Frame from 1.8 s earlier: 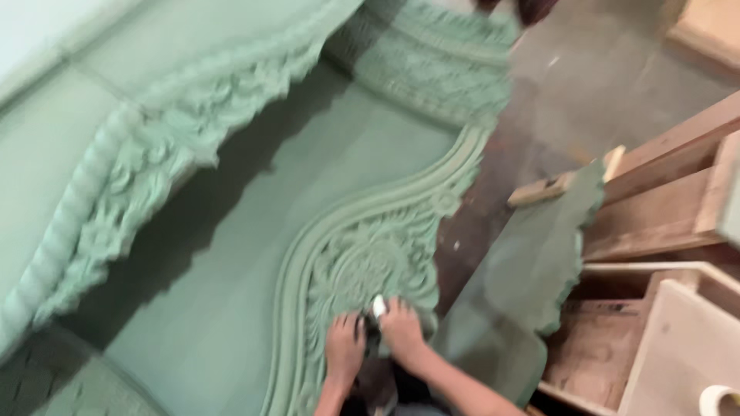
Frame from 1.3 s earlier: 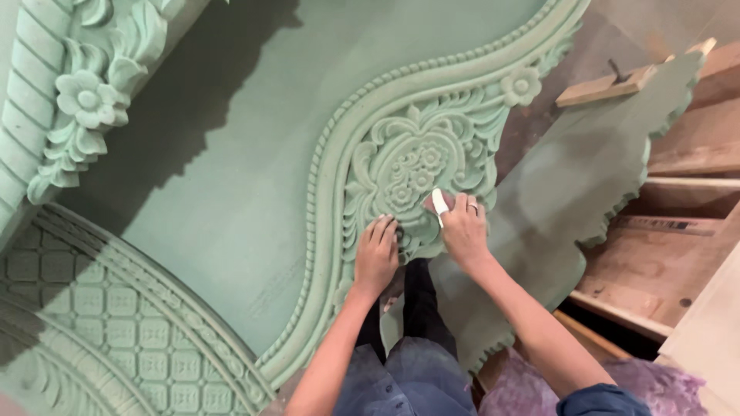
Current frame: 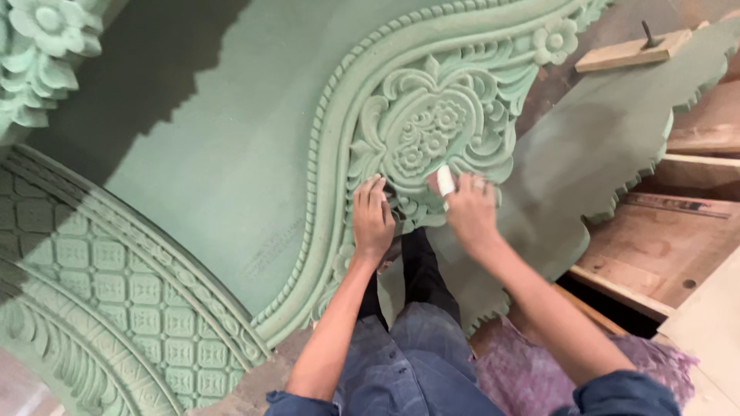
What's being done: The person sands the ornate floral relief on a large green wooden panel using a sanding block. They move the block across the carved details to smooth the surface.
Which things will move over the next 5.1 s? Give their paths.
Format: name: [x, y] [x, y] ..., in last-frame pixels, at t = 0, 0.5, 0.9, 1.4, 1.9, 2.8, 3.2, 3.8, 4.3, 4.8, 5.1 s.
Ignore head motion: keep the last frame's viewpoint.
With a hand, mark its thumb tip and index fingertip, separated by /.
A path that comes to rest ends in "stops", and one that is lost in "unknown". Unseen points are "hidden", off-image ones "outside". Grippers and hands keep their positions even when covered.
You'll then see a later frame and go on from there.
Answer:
small folded brown sandpaper piece: [437, 181] [446, 180] [430, 182] [466, 154] [465, 159] [458, 163] [469, 146] [412, 191] [404, 175] [395, 177] [392, 177]
left hand: [385, 198]/[385, 180] [383, 193]/[382, 177] [385, 192]/[383, 176] [415, 209]/[416, 182] [446, 211]/[434, 185] [447, 208]/[432, 186] [446, 207]/[432, 185] [414, 179]/[411, 190] [401, 163]/[395, 177] [395, 171]/[390, 181] [394, 171]/[388, 180]
right hand: [449, 202]/[448, 183] [452, 207]/[450, 196] [461, 189]/[455, 173] [477, 174]/[467, 159] [488, 168]/[482, 156] [487, 169]/[474, 160] [491, 164]/[468, 150] [439, 205]/[427, 183] [455, 187]/[451, 157] [441, 148]/[444, 116] [436, 155]/[439, 121]

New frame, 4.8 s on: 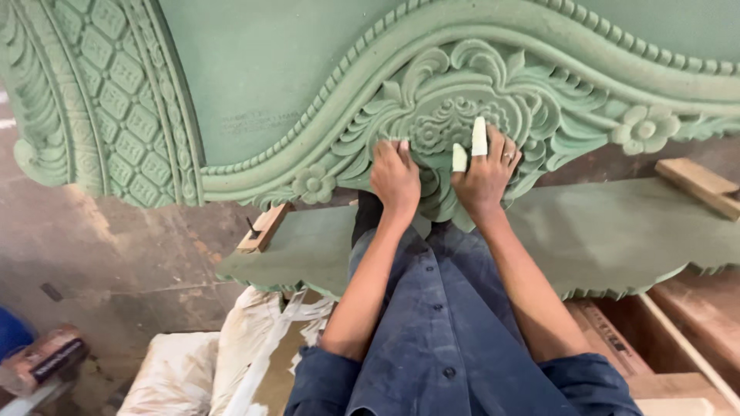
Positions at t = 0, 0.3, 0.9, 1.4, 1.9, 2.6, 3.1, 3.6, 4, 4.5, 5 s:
small folded brown sandpaper piece: [399, 146] [396, 143] [412, 116] [421, 95] [420, 97] [452, 96] [466, 96] [453, 101] hidden hidden hidden
left hand: [403, 140]/[392, 145] [401, 139]/[392, 143] [417, 107]/[408, 107] [428, 99]/[419, 96] [417, 106]/[407, 100] [455, 97]/[451, 89] [446, 102]/[444, 92] [447, 106]/[449, 96] [445, 107]/[444, 96] [449, 103]/[443, 92] [453, 99]/[444, 85]
right hand: [455, 150]/[478, 124] [447, 152]/[472, 125] [444, 150]/[469, 123] [446, 142]/[476, 115] [441, 145]/[472, 120] [455, 146]/[487, 124] [458, 145]/[492, 123] stops

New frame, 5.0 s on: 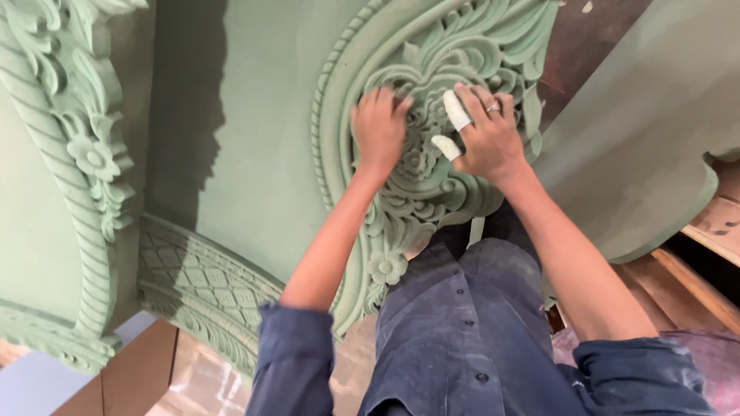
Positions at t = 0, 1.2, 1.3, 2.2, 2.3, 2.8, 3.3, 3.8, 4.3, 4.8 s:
small folded brown sandpaper piece: hidden [384, 122] [390, 120] [373, 120] [371, 120] [360, 120] [488, 139] [499, 90] [505, 77] [502, 93]
left hand: [412, 95]/[396, 92] [393, 124]/[381, 127] [395, 118]/[383, 118] [436, 98]/[440, 84] [436, 97]/[440, 83] [366, 120]/[360, 128] [446, 175]/[436, 147] [451, 196]/[447, 164] stops
right hand: [441, 132]/[455, 89] [459, 114]/[467, 80] [461, 112]/[468, 78] [465, 113]/[478, 77] [465, 114]/[478, 77] [468, 105]/[488, 75] [475, 130]/[488, 121] [492, 93]/[517, 66] [502, 89]/[515, 52] [497, 80]/[496, 40]

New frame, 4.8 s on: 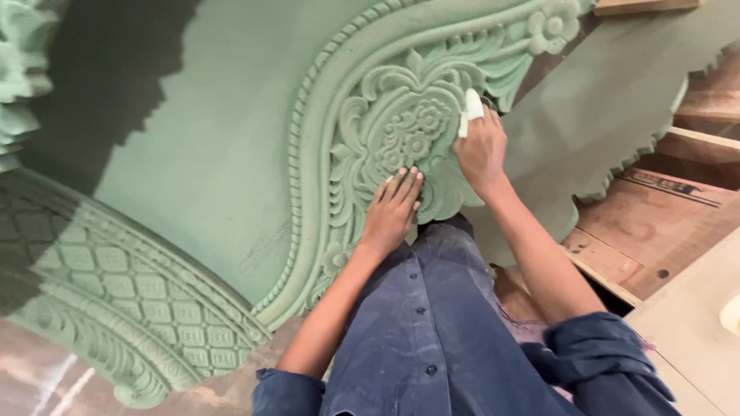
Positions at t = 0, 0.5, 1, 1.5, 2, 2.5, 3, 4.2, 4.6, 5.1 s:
small folded brown sandpaper piece: [466, 129] [462, 141] [458, 151] [477, 91] [446, 147] [474, 149] [490, 146] [399, 137] [413, 141] [427, 132]
left hand: [417, 206]/[419, 177] [415, 202]/[417, 173] [417, 201]/[415, 171] [417, 201]/[415, 172] [420, 202]/[418, 172] [419, 204]/[418, 173] [410, 210]/[405, 178] [395, 211]/[385, 184] [383, 210]/[384, 180] [381, 206]/[381, 176]
right hand: [463, 119]/[469, 88] [462, 109]/[450, 78] [456, 154]/[467, 128] [470, 107]/[484, 92] [441, 153]/[456, 133] [466, 148]/[483, 125] [486, 154]/[489, 134] [406, 169]/[399, 147] [399, 176]/[403, 143] [407, 169]/[415, 139]

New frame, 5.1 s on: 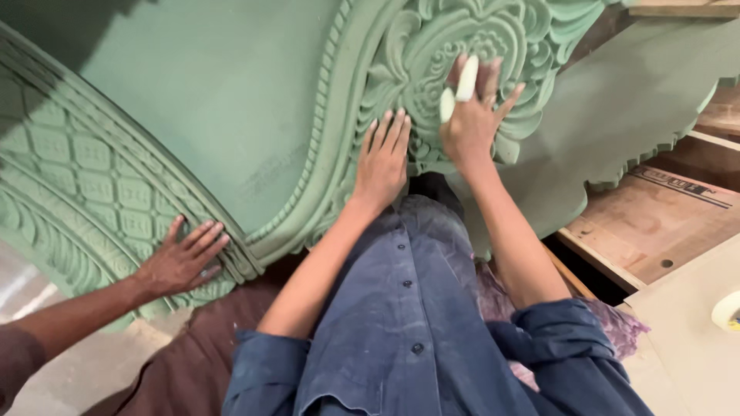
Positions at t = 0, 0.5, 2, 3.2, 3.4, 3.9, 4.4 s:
small folded brown sandpaper piece: [467, 76] [463, 92] [477, 69] [471, 65] [457, 92] [450, 108] [464, 101]
left hand: [402, 153]/[408, 118] [414, 146]/[418, 111] [416, 138]/[424, 100] [419, 135]/[418, 100] [416, 137]/[418, 101] [419, 140]/[430, 104] [418, 138]/[432, 103]
right hand: [436, 117]/[452, 81] [436, 99]/[468, 61] [450, 97]/[473, 55] [450, 102]/[454, 60] [446, 113]/[454, 70] [464, 127]/[450, 100] [474, 117]/[455, 98]

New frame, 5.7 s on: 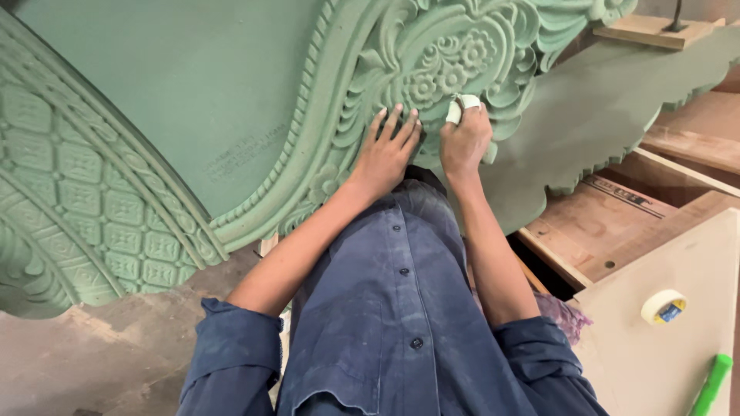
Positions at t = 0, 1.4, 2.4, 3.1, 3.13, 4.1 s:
small folded brown sandpaper piece: [459, 103] [436, 104] [439, 108] [452, 99] [459, 98] [458, 107]
left hand: [404, 151]/[419, 124] [399, 146]/[404, 112] [402, 148]/[407, 115] [410, 142]/[418, 107] [412, 140]/[419, 106] [403, 148]/[412, 119]
right hand: [459, 114]/[462, 105] [431, 104]/[430, 95] [433, 109]/[430, 98] [454, 101]/[453, 88] [455, 99]/[455, 87] [453, 112]/[451, 96]

